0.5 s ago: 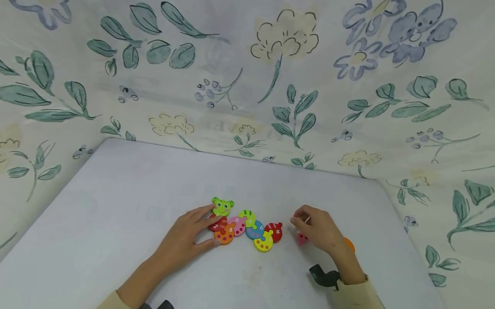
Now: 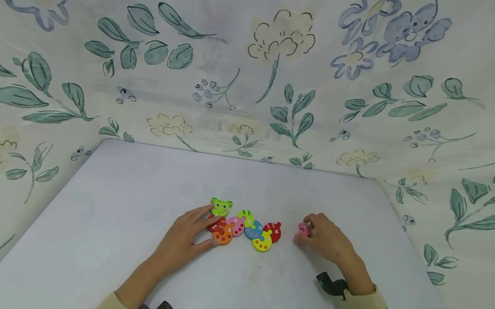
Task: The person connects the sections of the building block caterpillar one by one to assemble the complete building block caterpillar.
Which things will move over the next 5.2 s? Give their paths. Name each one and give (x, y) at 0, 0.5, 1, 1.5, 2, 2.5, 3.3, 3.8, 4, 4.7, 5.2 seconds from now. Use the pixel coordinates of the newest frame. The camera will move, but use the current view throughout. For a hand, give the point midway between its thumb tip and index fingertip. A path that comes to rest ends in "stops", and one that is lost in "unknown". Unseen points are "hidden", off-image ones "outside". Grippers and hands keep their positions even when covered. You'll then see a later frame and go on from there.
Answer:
pink caterpillar block with dots: (302, 232) (303, 232) (303, 231) (301, 229) (297, 228) (295, 227) (290, 226) (287, 225) (286, 225) (283, 225) (281, 226)
right hand: (294, 232) (293, 235) (294, 234) (292, 231) (287, 229) (285, 228) (281, 228) (279, 227) (277, 227) (273, 226) (273, 227)

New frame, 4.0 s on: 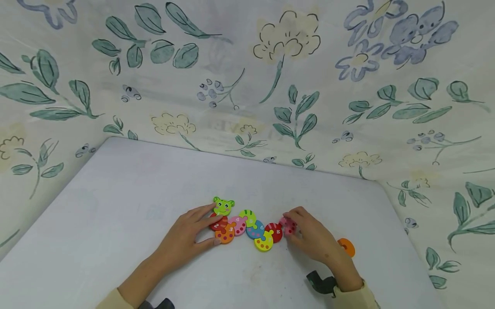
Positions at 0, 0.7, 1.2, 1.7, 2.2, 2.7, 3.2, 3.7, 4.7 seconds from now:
right hand: (279, 228) (275, 226) (275, 227) (274, 230) (280, 232) (300, 236) (323, 238) (340, 243) (336, 237)

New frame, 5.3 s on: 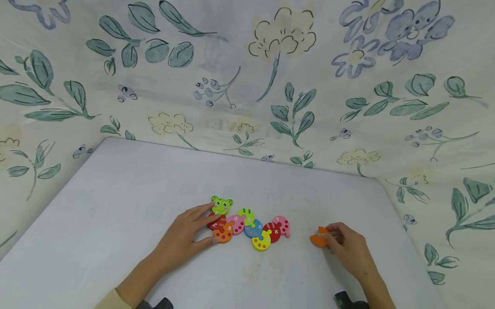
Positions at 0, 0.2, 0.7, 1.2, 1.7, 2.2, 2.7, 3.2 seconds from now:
orange caterpillar tail block: (320, 238) (314, 236) (301, 235) (291, 235) (290, 236) (290, 239) (289, 235) (289, 234)
right hand: (320, 233) (313, 232) (300, 228) (290, 230) (288, 231) (286, 232) (291, 232) (284, 236)

